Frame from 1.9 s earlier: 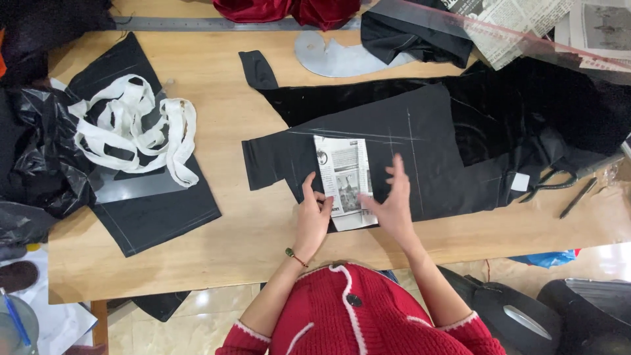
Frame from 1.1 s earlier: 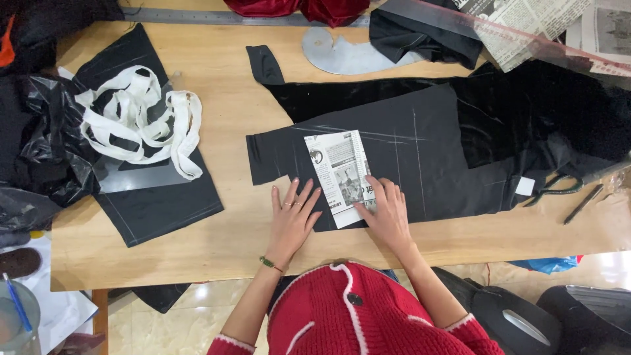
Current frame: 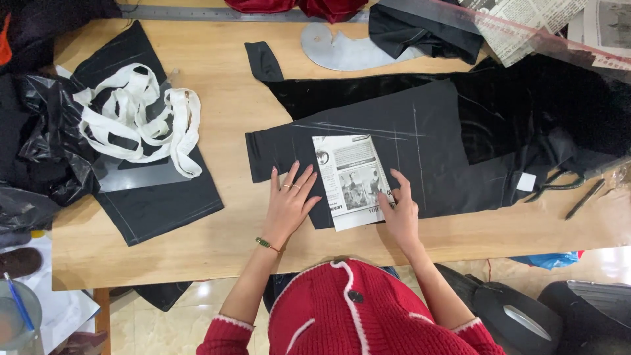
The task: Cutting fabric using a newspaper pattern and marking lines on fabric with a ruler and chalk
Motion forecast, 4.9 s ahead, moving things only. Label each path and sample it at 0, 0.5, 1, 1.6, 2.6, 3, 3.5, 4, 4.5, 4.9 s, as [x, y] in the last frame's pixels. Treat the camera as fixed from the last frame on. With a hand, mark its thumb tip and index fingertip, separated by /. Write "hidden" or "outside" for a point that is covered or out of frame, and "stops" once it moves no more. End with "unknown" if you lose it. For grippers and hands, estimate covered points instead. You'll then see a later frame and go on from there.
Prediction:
left hand: [321, 196]/[318, 174] [334, 202]/[327, 170] [334, 202]/[328, 171] [335, 203]/[326, 170] [333, 204]/[321, 167] [330, 206]/[319, 167] [326, 214]/[317, 178] [334, 228]/[325, 184] [320, 186]/[312, 159] [321, 195]/[316, 169]
right hand: [383, 197]/[393, 174] [377, 200]/[390, 175] [385, 204]/[390, 194] [383, 205]/[373, 185] [335, 206]/[339, 171] [326, 212]/[338, 171] [327, 209]/[325, 174] stops

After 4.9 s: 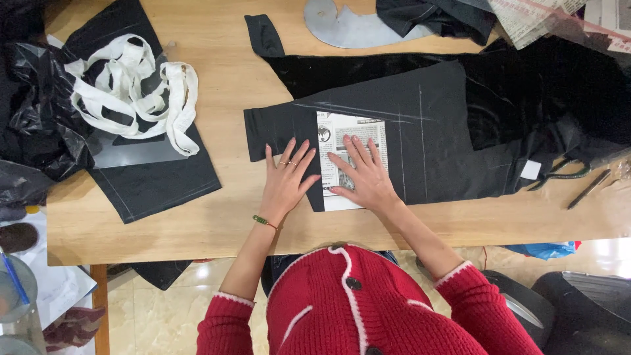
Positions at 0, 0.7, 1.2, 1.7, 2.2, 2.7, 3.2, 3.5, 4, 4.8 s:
left hand: [321, 176]/[316, 149] [332, 200]/[325, 156] [330, 201]/[324, 155] [330, 202]/[324, 155] [333, 203]/[325, 155] [333, 204]/[328, 151] stops
right hand: [328, 189]/[327, 154] [326, 190]/[324, 154] [359, 187]/[361, 152] [363, 193]/[366, 156] [364, 194]/[365, 156] [367, 197]/[367, 158] [369, 200]/[367, 160] [370, 200]/[370, 158] [372, 199]/[375, 155] [359, 199]/[358, 154]

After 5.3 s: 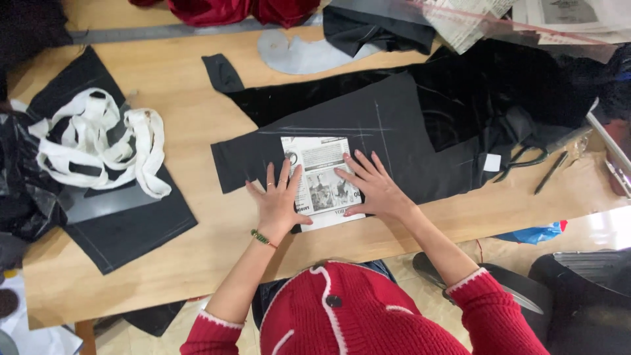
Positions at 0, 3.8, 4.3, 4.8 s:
left hand: [310, 223]/[300, 168] [317, 241]/[305, 176] [307, 228]/[298, 179] [306, 229]/[294, 176]
right hand: [342, 218]/[335, 171] outside [349, 176]/[351, 178] [328, 178]/[338, 179]

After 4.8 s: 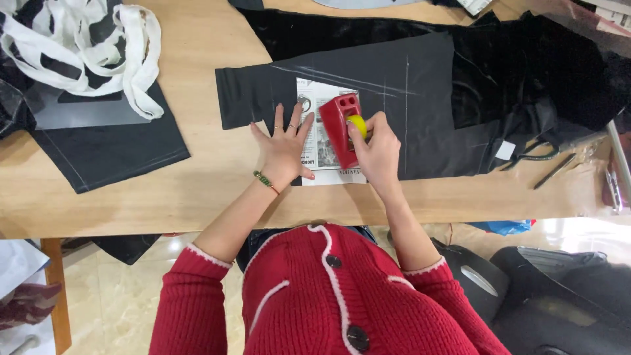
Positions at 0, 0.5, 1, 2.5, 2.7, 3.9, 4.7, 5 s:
left hand: [313, 178]/[310, 118] [313, 179]/[312, 118] [314, 179]/[312, 117] [315, 180]/[315, 115] [314, 179]/[315, 116] [314, 179]/[315, 116] [305, 124]/[296, 87] [301, 174]/[301, 140]
right hand: [351, 125]/[362, 129] [350, 135]/[363, 134] [339, 158]/[367, 128] [347, 170]/[373, 138] [345, 163]/[371, 138] [368, 194]/[367, 179] stops

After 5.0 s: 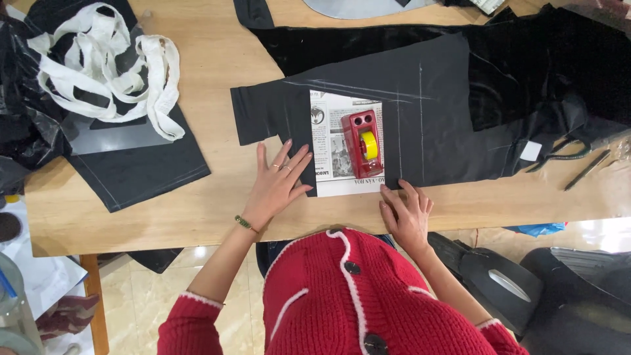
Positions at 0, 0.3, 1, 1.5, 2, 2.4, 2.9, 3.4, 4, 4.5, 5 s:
left hand: [314, 187]/[312, 154] [315, 178]/[311, 147] [317, 191]/[319, 162] [322, 192]/[318, 160] [322, 191]/[319, 160] [328, 201]/[320, 159] [328, 198]/[321, 158] [327, 198]/[321, 158] [329, 197]/[322, 158] [329, 197]/[321, 157] [324, 192]/[314, 149]
right hand: [383, 203]/[381, 186] [383, 203]/[381, 186] [353, 179]/[383, 143] [351, 171]/[381, 140] [351, 169]/[378, 146] [352, 168]/[377, 148] [353, 167]/[377, 148] [352, 171]/[378, 146] [390, 196]/[382, 186] [359, 178]/[385, 148] [356, 177]/[382, 156]

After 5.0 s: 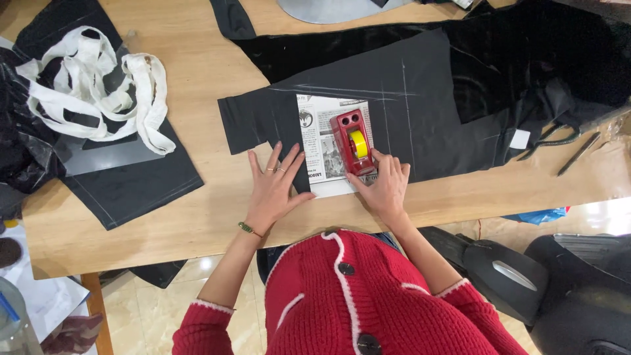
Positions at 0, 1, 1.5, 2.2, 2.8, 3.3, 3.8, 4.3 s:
white square tailor's chalk: [520, 139] [520, 139] [522, 139] [392, 105] [379, 100] [375, 83] [404, 158] [392, 179]
left hand: [317, 195]/[304, 153] [372, 105]/[364, 101] [370, 108]/[358, 99] [364, 110]/[361, 104] [362, 109]/[359, 104] [362, 107]/[358, 100] [366, 97]/[366, 92] [371, 214]/[382, 185]
right hand: [349, 178]/[373, 155] [514, 138]/[536, 136] [521, 138]/[530, 141] [395, 109]/[401, 98] [375, 111]/[373, 97] [373, 95]/[373, 80] [403, 164]/[408, 152] [388, 185]/[392, 180]

